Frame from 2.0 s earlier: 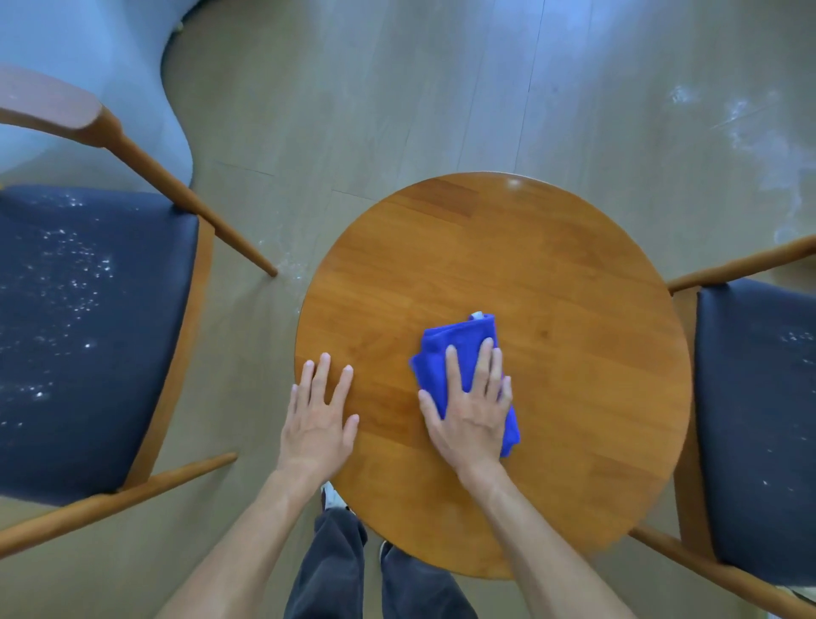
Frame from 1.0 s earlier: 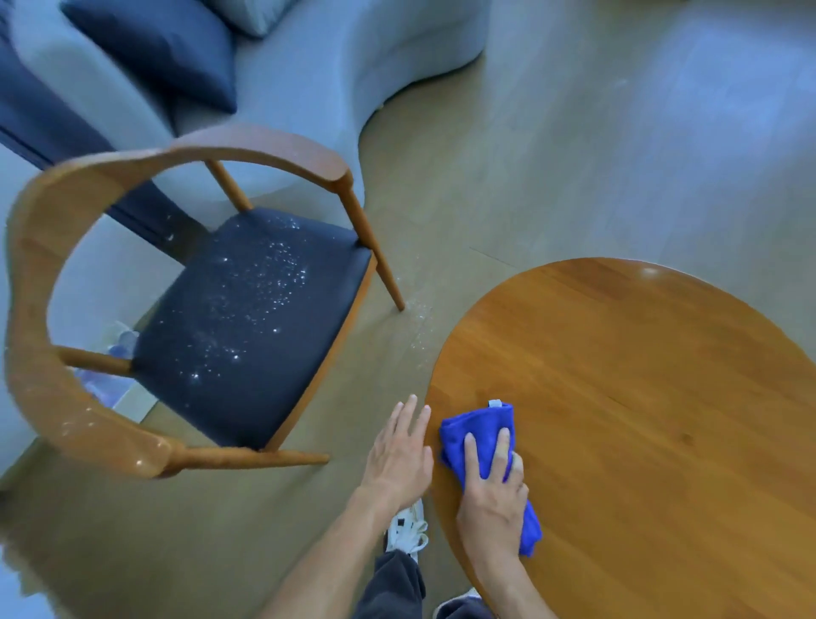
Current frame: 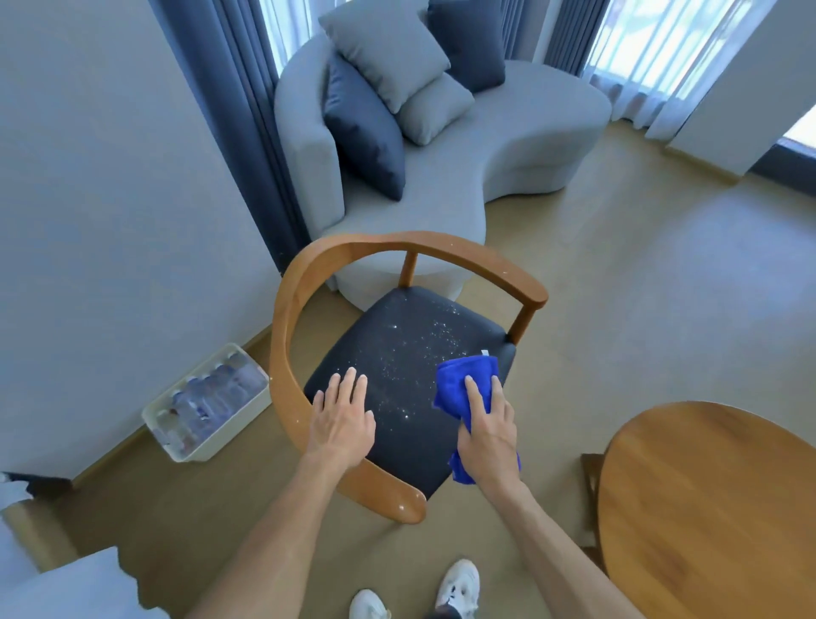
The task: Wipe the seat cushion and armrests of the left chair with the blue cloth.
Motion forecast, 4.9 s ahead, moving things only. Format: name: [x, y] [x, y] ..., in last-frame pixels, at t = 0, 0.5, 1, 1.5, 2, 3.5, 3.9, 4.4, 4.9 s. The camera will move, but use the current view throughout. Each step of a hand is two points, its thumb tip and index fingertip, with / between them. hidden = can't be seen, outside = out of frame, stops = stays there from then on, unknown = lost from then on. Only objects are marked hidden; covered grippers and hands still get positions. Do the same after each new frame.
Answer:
blue cloth: [468, 402] [456, 343] [434, 351] [450, 336] [455, 308] [494, 342] [356, 388] [449, 302] [327, 364]
left hand: [369, 404]/[361, 368] [363, 326]/[360, 298] [366, 288]/[374, 267] [385, 261]/[402, 236] stops
right hand: [473, 419]/[472, 379] [457, 360]/[461, 328] [430, 370]/[440, 343] [445, 350]/[455, 327] [441, 315]/[455, 300] [495, 355]/[500, 336] [365, 395]/[352, 389] [447, 310]/[453, 293] [333, 367]/[323, 372]

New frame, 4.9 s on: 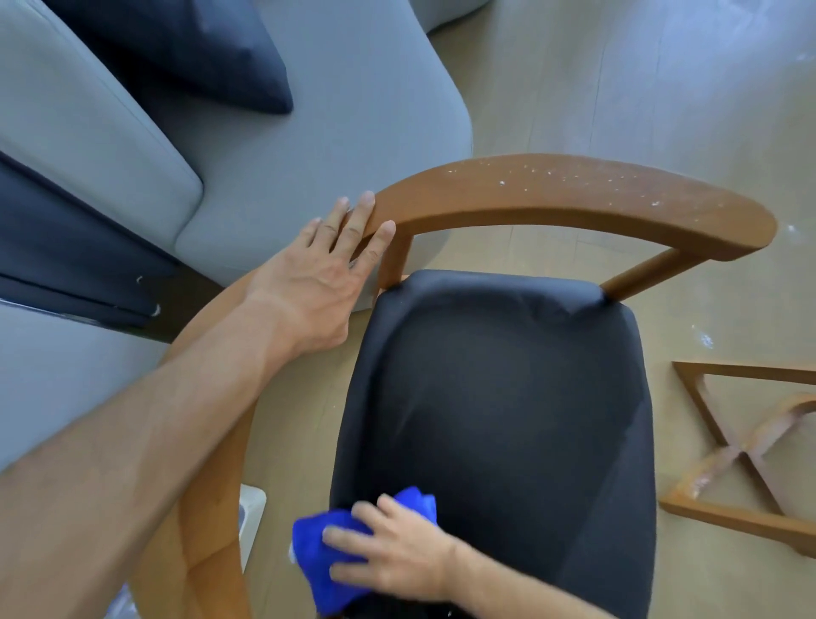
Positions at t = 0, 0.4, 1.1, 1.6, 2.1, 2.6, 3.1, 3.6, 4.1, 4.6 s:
blue cloth: [347, 542] [414, 314] [576, 330] [496, 539] [415, 576] outside [492, 589] [534, 549] [538, 476] [515, 484]
left hand: [347, 286]/[387, 213] [346, 288]/[386, 215] [347, 285]/[388, 215] [338, 302]/[372, 231] [300, 417]/[323, 341] [303, 426]/[317, 342] [284, 408]/[314, 326] [302, 426]/[310, 340] [503, 555]/[479, 471] [457, 561]/[486, 550]
right hand: [364, 548]/[349, 560] [435, 335]/[411, 309] [579, 359]/[580, 318] [535, 542]/[494, 538] outside/[402, 593] outside [531, 605]/[499, 605] [563, 540]/[540, 500] [560, 527]/[520, 493] [554, 585]/[553, 546]

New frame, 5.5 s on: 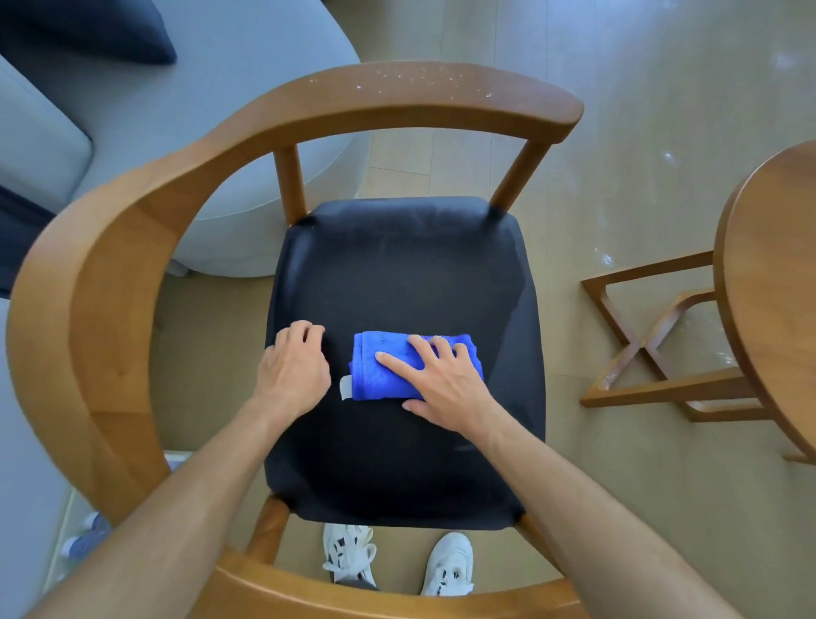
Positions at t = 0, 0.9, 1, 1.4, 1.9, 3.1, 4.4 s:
blue cloth: [405, 364] [541, 278] [528, 295] [494, 458] [400, 324] [475, 248] [326, 231]
left hand: [313, 348]/[316, 322] [344, 332]/[327, 299] [345, 333]/[327, 299] [348, 333]/[327, 298] [344, 333]/[325, 299] [346, 336]/[329, 301] [346, 326]/[322, 300]
right hand: [412, 402]/[390, 356] [547, 294]/[541, 259] [533, 317]/[532, 281] [507, 443]/[483, 453] [428, 341]/[403, 311] [459, 253]/[485, 222] [329, 266]/[321, 231]

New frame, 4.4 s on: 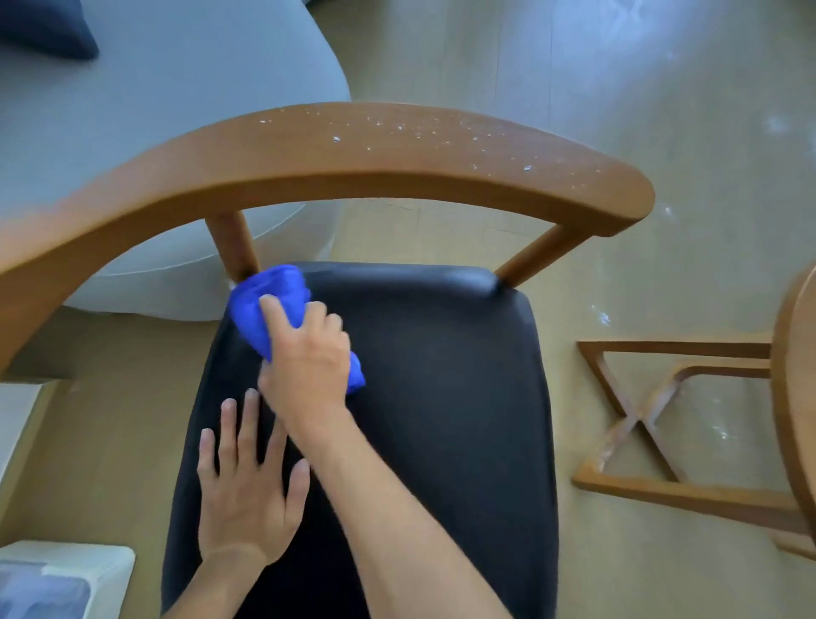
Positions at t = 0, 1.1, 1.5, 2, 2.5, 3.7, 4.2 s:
blue cloth: [281, 313] [518, 415] [326, 603] [431, 483] [216, 518] [494, 306] [291, 423]
left hand: [299, 449]/[269, 403] [299, 457]/[279, 401] [275, 450]/[270, 389] [57, 312]/[38, 190] [85, 322]/[43, 193] [72, 353]/[56, 245] [77, 353]/[72, 228]
right hand: [281, 362]/[274, 313] [513, 439]/[529, 391] outside/[317, 603] [435, 546]/[429, 474] [251, 568]/[210, 516] [494, 320]/[517, 277] [334, 437]/[288, 407]

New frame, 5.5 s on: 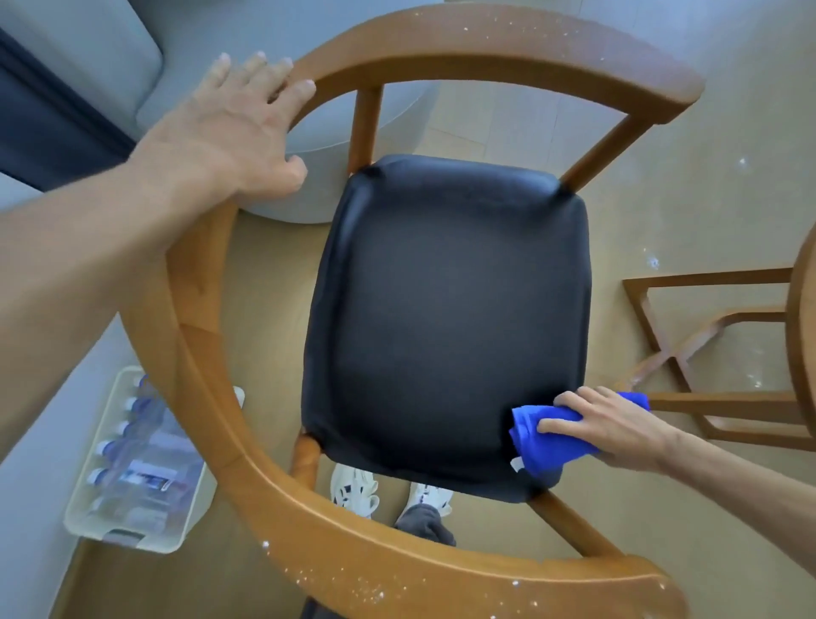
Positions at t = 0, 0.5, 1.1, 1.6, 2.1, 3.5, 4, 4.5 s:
blue cloth: [558, 431] [497, 365] [196, 408] [518, 607] [466, 576] [602, 598] [393, 570] outside
left hand: [295, 151]/[305, 71] [229, 285]/[241, 232] [188, 269]/[207, 209] [202, 332]/[216, 273] [278, 424]/[279, 385] [308, 440]/[306, 387] [304, 435]/[303, 389] [307, 432]/[314, 389]
right hand: [603, 447]/[548, 425] [491, 371]/[499, 335] [138, 469]/[191, 413] outside/[540, 600] outside/[484, 572] [566, 600]/[610, 580] [400, 617]/[413, 566] outside

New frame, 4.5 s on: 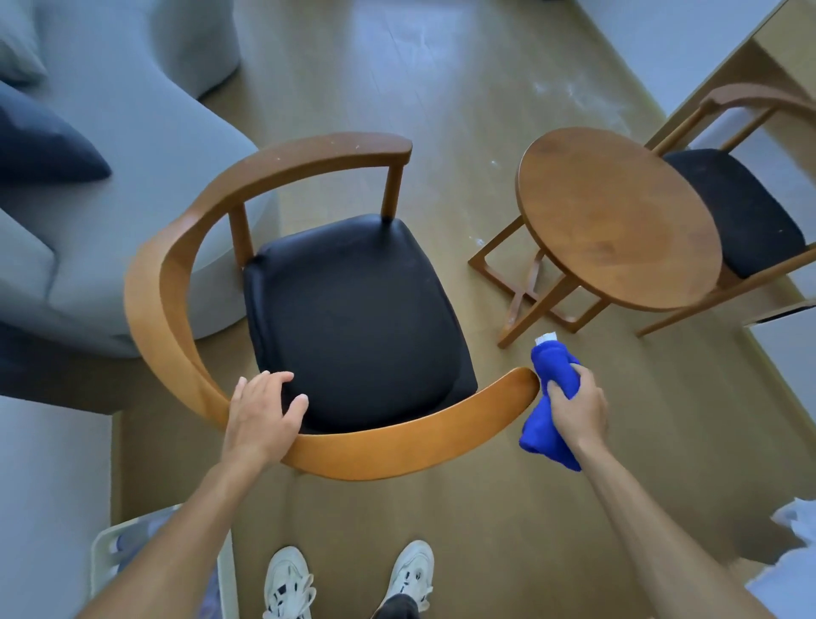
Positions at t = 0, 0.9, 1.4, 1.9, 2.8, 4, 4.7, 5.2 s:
blue cloth: [552, 402] [440, 354] [483, 316] [541, 333] [530, 382] [426, 458] [425, 425] [422, 437]
left hand: [297, 392]/[289, 372] [454, 305]/[460, 220] [435, 295]/[497, 143] [538, 379]/[544, 191] [515, 348]/[527, 266] [345, 511]/[356, 515] [354, 382]/[361, 374] [350, 408]/[356, 407]
right hand: [556, 385]/[561, 371] [483, 357]/[465, 240] [530, 300]/[582, 229] [563, 254]/[621, 175] [494, 317]/[523, 264] [498, 541]/[482, 514] [480, 377]/[464, 365] [488, 414]/[471, 401]

